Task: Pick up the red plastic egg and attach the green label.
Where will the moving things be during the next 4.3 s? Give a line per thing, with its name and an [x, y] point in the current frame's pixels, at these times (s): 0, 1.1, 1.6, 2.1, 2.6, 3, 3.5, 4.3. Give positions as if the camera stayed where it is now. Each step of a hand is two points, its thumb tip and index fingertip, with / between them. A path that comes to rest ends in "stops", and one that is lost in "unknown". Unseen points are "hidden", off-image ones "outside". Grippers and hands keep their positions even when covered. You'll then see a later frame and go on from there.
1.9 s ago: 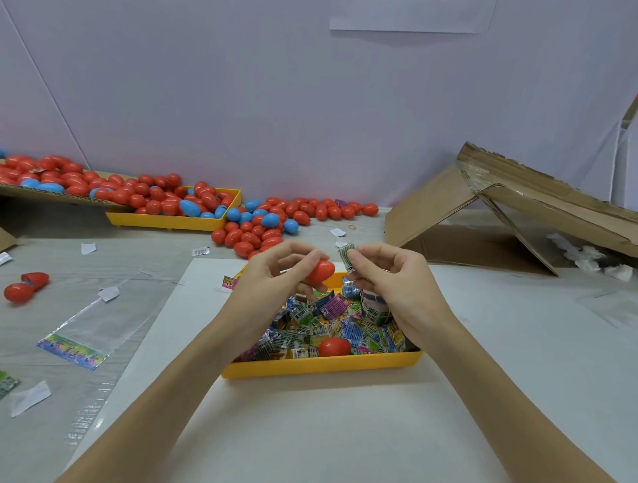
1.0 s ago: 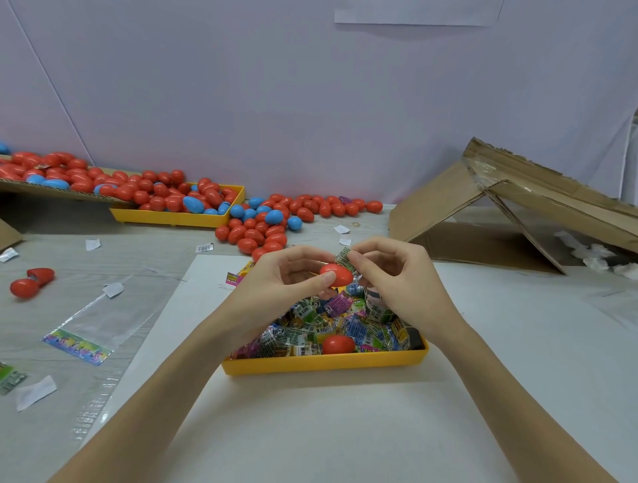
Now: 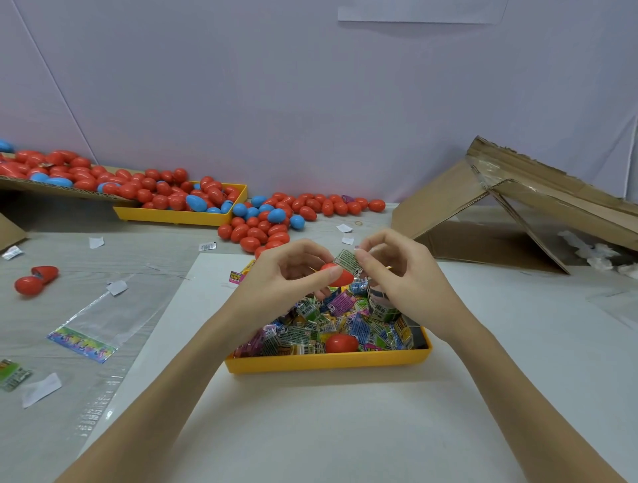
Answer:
red plastic egg: [338, 275] [329, 258] [333, 257] [331, 264] [337, 256] [339, 261] [339, 258] [342, 253]
green label sleeve: [348, 261] [344, 253] [348, 255] [341, 269] [347, 264] [345, 268] [343, 256] [339, 252]
left hand: [340, 269]/[335, 263] [333, 259]/[330, 246] [336, 258]/[338, 240] [333, 275]/[331, 235] [336, 269]/[342, 226] [330, 269]/[341, 228] [334, 274]/[337, 229] [335, 267]/[336, 230]
right hand: [357, 252]/[356, 256] [345, 266]/[338, 256] [342, 259]/[327, 257] [338, 258]/[319, 266] [346, 254]/[322, 259] [342, 251]/[319, 257] [338, 258]/[331, 247] [359, 246]/[329, 250]

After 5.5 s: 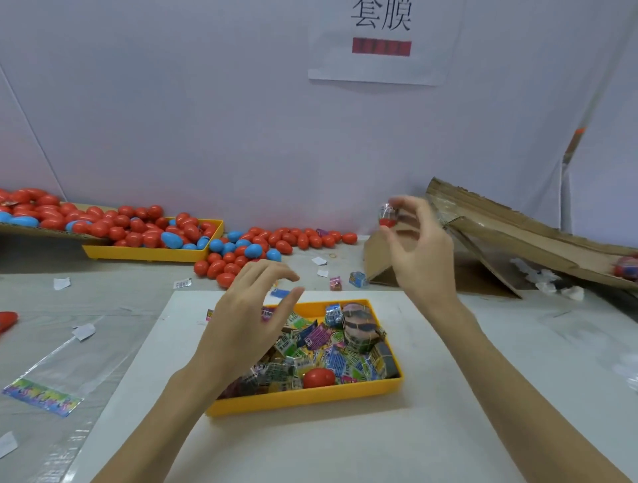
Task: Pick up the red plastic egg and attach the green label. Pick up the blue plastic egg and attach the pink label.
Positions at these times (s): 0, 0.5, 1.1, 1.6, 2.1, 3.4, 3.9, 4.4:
blue plastic egg: [273, 256] [273, 256] [271, 258] [323, 297] [301, 299] [277, 295] [284, 304] [274, 295]
pink label sleeve: [317, 339] [317, 339] [317, 339] [317, 339] [317, 339] [327, 292] [320, 302] [308, 284]
left hand: [302, 290]/[295, 278] [295, 307]/[286, 312] [278, 299]/[268, 310] [306, 322]/[316, 278] [304, 311]/[304, 290] [282, 281]/[302, 291] [313, 300]/[308, 301] [301, 283]/[298, 289]
right hand: [380, 229]/[389, 201] [432, 206]/[429, 191] [283, 262]/[274, 254] [311, 302]/[312, 287] [305, 301]/[300, 288] [329, 291]/[318, 307] [324, 287]/[308, 304] [330, 279]/[322, 303]

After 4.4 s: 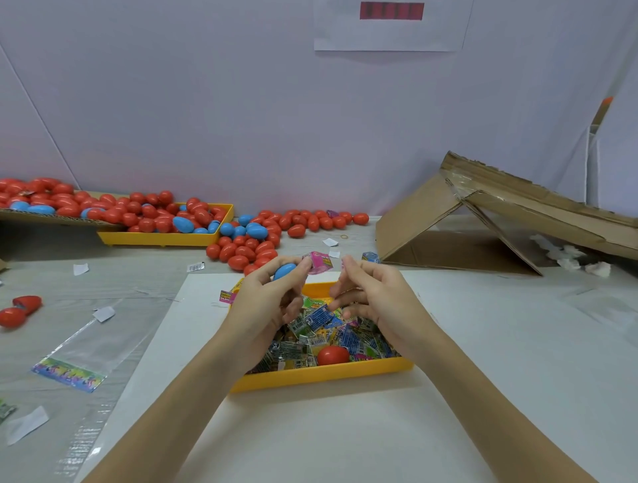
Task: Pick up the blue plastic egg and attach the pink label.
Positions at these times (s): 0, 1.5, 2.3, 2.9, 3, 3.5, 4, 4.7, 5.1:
blue plastic egg: [285, 272] [299, 275] [319, 276] [318, 278] [317, 278] [317, 280] [311, 278] [310, 269] [314, 275]
pink label sleeve: [320, 262] [324, 267] [336, 259] [333, 264] [334, 264] [333, 267] [328, 268] stops
left hand: [312, 261]/[310, 268] [313, 275]/[319, 262] [319, 278]/[323, 256] [318, 279]/[323, 260] [319, 279]/[324, 259] [320, 279]/[326, 260] [315, 273]/[317, 264] [316, 268]/[315, 258] [325, 285]/[317, 255]
right hand: [342, 257]/[335, 281] [333, 273]/[327, 272] [345, 266]/[341, 261] [344, 267]/[338, 269] [345, 265]/[337, 267] [344, 269]/[337, 271] [337, 273]/[329, 278] [329, 276]/[330, 266] [326, 280]/[316, 274]

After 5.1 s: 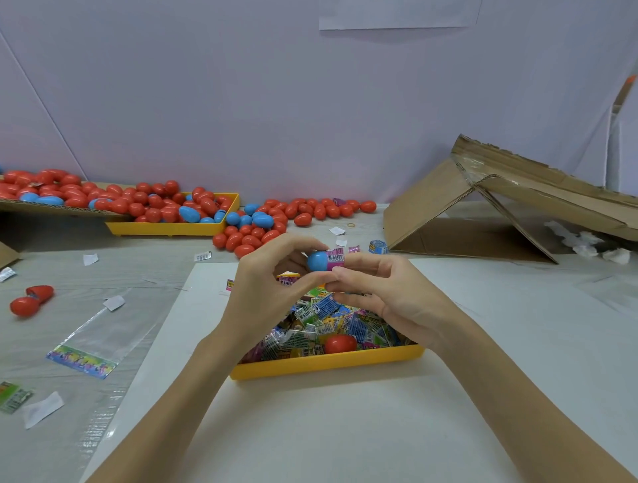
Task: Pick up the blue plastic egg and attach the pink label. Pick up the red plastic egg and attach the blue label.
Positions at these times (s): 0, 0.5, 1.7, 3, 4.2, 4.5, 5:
blue plastic egg: [320, 262] [328, 262] [337, 266] [337, 262] [532, 146] stops
pink label sleeve: [335, 259] [339, 268] [343, 272] [337, 259] [553, 173] hidden hidden
left hand: [332, 273]/[324, 243] [327, 273]/[331, 232] [327, 275]/[336, 232] [329, 277]/[324, 248] [327, 289]/[320, 290] [326, 289]/[322, 291] [331, 292]/[323, 305]
right hand: [333, 268]/[322, 262] [334, 257]/[315, 268] [337, 258]/[319, 259] [329, 263]/[326, 247] [372, 209]/[359, 197] [355, 218]/[345, 203] [349, 223]/[336, 201]

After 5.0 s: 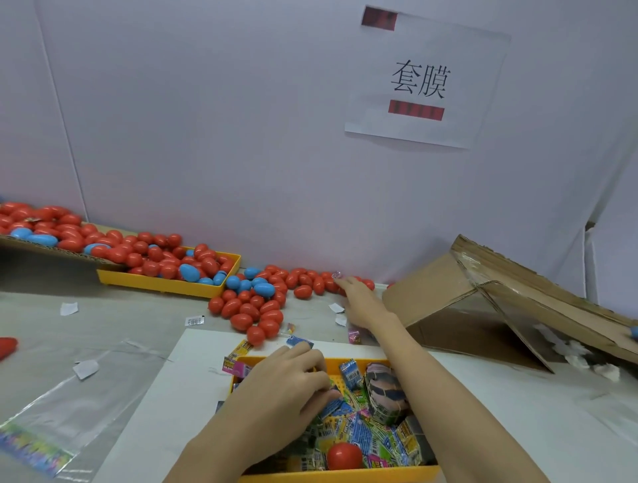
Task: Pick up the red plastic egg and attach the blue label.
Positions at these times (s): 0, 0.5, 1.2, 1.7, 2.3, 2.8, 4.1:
red plastic egg: [342, 289] [344, 325] [358, 372] [309, 345] [307, 376] [309, 384] [328, 356]
blue label sleeve: [331, 403] [331, 403] [331, 403] [331, 403] [353, 379] [347, 375] [358, 358]
left hand: [342, 390]/[327, 401] [324, 355]/[325, 327] [357, 386]/[363, 344] [324, 346]/[315, 339] [344, 380]/[339, 373] [340, 377]/[338, 385] [335, 356]/[342, 335]
right hand: [350, 301]/[338, 277] [350, 318]/[339, 307] [352, 373]/[340, 349] [327, 407]/[330, 387] [345, 383]/[335, 384] [356, 363]/[352, 365] [363, 355]/[358, 350]

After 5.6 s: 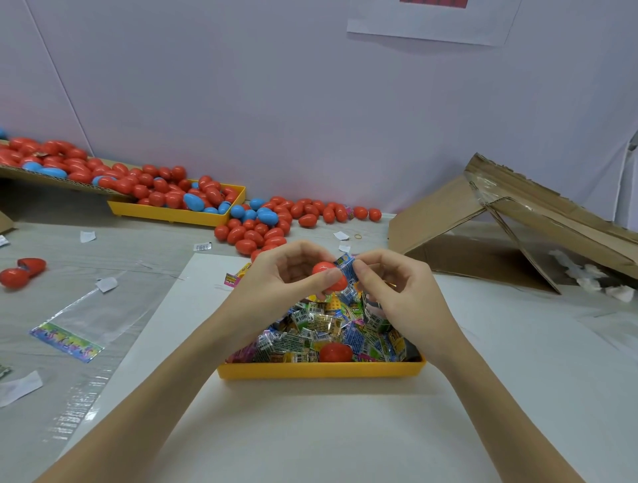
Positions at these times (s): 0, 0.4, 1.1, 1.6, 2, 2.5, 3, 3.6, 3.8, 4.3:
red plastic egg: [330, 276] [322, 268] [327, 260] [329, 265] [331, 270] [336, 277] [334, 276] [339, 267] [340, 269] [340, 273]
blue label sleeve: [346, 266] [344, 270] [341, 266] [344, 274] [345, 277] stops
left hand: [338, 273]/[337, 263] [332, 271]/[330, 256] [333, 269]/[335, 239] [339, 278]/[340, 242] [331, 264]/[343, 240] [344, 294]/[349, 250] [341, 291]/[345, 243] [340, 275]/[342, 235] [339, 273]/[341, 244] [342, 283]/[341, 244]
right hand: [355, 265]/[346, 266] [360, 258]/[351, 271] [356, 260]/[349, 261] [355, 265]/[341, 258] [358, 263]/[350, 262] [355, 265]/[347, 266] [353, 269]/[340, 266] [348, 265]/[327, 270] [347, 263]/[322, 274] [348, 265]/[319, 273]

